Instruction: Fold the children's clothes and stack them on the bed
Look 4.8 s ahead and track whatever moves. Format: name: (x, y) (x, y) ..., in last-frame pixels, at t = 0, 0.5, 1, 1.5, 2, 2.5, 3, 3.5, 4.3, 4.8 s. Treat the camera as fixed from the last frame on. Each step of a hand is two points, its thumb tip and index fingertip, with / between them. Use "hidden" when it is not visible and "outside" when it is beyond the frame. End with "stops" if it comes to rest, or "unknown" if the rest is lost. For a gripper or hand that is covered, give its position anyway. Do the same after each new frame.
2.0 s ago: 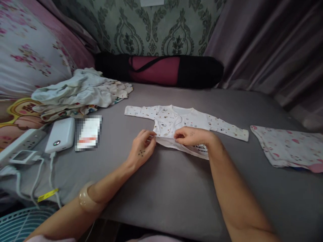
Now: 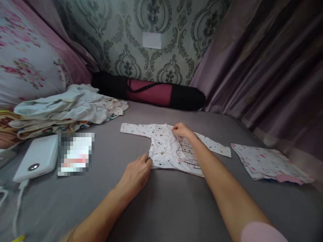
left hand: (149, 166)/(150, 169) (146, 167)/(152, 166) (147, 167)/(151, 164) (154, 161)/(151, 166) (155, 166)/(157, 165) (166, 172)/(170, 164) (159, 151)/(159, 151) (130, 126)/(126, 128) (160, 129)/(162, 127) (171, 140)/(171, 137)
right hand: (174, 132)/(173, 133) (173, 135)/(171, 133) (175, 132)/(174, 129) (169, 134)/(166, 130) (153, 143)/(153, 134) (174, 161)/(174, 159) (177, 160)/(173, 162) (176, 133)/(174, 132) (167, 140)/(169, 132) (186, 140)/(180, 136)

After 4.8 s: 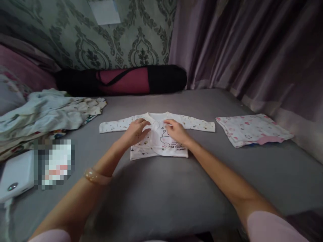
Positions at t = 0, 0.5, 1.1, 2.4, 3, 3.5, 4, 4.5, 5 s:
left hand: (150, 130)/(151, 126) (154, 151)/(157, 152) (165, 134)/(163, 126) (184, 126)/(181, 118) (188, 128)/(183, 117) (181, 122)/(178, 114) (151, 112)/(155, 114) (155, 118)/(155, 113) (155, 122)/(156, 115)
right hand: (166, 126)/(161, 123) (186, 159)/(181, 157) (170, 139)/(171, 128) (211, 115)/(209, 116) unknown

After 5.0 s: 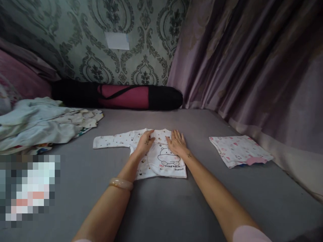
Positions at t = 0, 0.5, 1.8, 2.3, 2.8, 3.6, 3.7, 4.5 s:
right hand: (168, 138)/(173, 132) (167, 137)/(170, 130) (126, 138)/(132, 131) (125, 140)/(128, 132) (150, 136)/(151, 131) (168, 128)/(158, 129) (162, 130)/(158, 130) (165, 140)/(161, 133)

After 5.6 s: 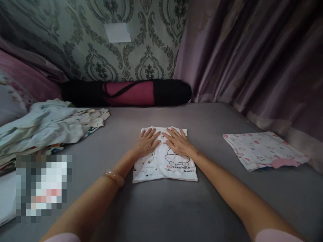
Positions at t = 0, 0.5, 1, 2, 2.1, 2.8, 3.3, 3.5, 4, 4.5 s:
white patterned long-sleeve baby shirt: (165, 153) (163, 152) (164, 157) (165, 158) (165, 158) (166, 159) (166, 191) (167, 181) (166, 156) (165, 155)
left hand: (159, 142)/(159, 132) (162, 168)/(163, 153) (153, 183)/(154, 162) (138, 179)/(139, 172) (138, 180)/(142, 170) (135, 179)/(145, 171) (126, 224)/(137, 208) (134, 186)/(137, 179) (143, 148)/(143, 146) (141, 147)/(140, 144)
right hand: (167, 142)/(163, 134) (170, 166)/(164, 153) (179, 184)/(173, 168) (194, 184)/(185, 179) (195, 183)/(185, 178) (203, 179)/(188, 175) (224, 225)/(203, 217) (210, 185)/(198, 178) (187, 146)/(186, 141) (186, 144)/(186, 143)

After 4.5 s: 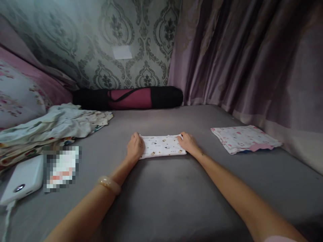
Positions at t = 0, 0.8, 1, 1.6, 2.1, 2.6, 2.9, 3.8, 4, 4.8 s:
left hand: (141, 138)/(140, 137) (158, 148)/(156, 139) (158, 147)/(156, 139) (151, 147)/(148, 140) (142, 147)/(141, 139) (142, 149)/(142, 142) (142, 149)/(142, 142) (126, 144)/(131, 138) (126, 144)/(130, 137) (146, 152)/(147, 143)
right hand: (179, 136)/(180, 136) (160, 149)/(156, 140) (160, 149)/(156, 140) (170, 145)/(171, 137) (173, 141)/(176, 134) (170, 143)/(171, 136) (155, 146)/(153, 138) (134, 143)/(137, 134) (128, 149)/(133, 138) (152, 145)/(152, 137)

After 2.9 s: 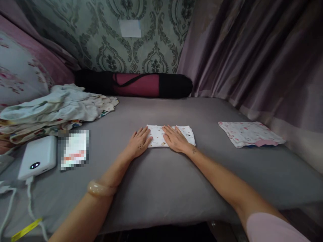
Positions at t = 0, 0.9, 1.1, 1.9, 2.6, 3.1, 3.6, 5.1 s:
white patterned long-sleeve baby shirt: (169, 136) (170, 137) (170, 136) (170, 138) (169, 137) (168, 137) (174, 126) (170, 139)
left hand: (151, 138)/(150, 130) (136, 131)/(140, 125) (136, 131)/(140, 125) (156, 140)/(156, 132) (153, 130)/(153, 129) (151, 130)/(148, 129) (153, 118)/(153, 116) (163, 138)/(162, 129)
right hand: (165, 135)/(162, 127) (145, 131)/(147, 122) (138, 136)/(142, 126) (163, 134)/(162, 126) (187, 125)/(185, 129) (188, 131)/(187, 131) (198, 121)/(195, 116) (178, 138)/(176, 129)

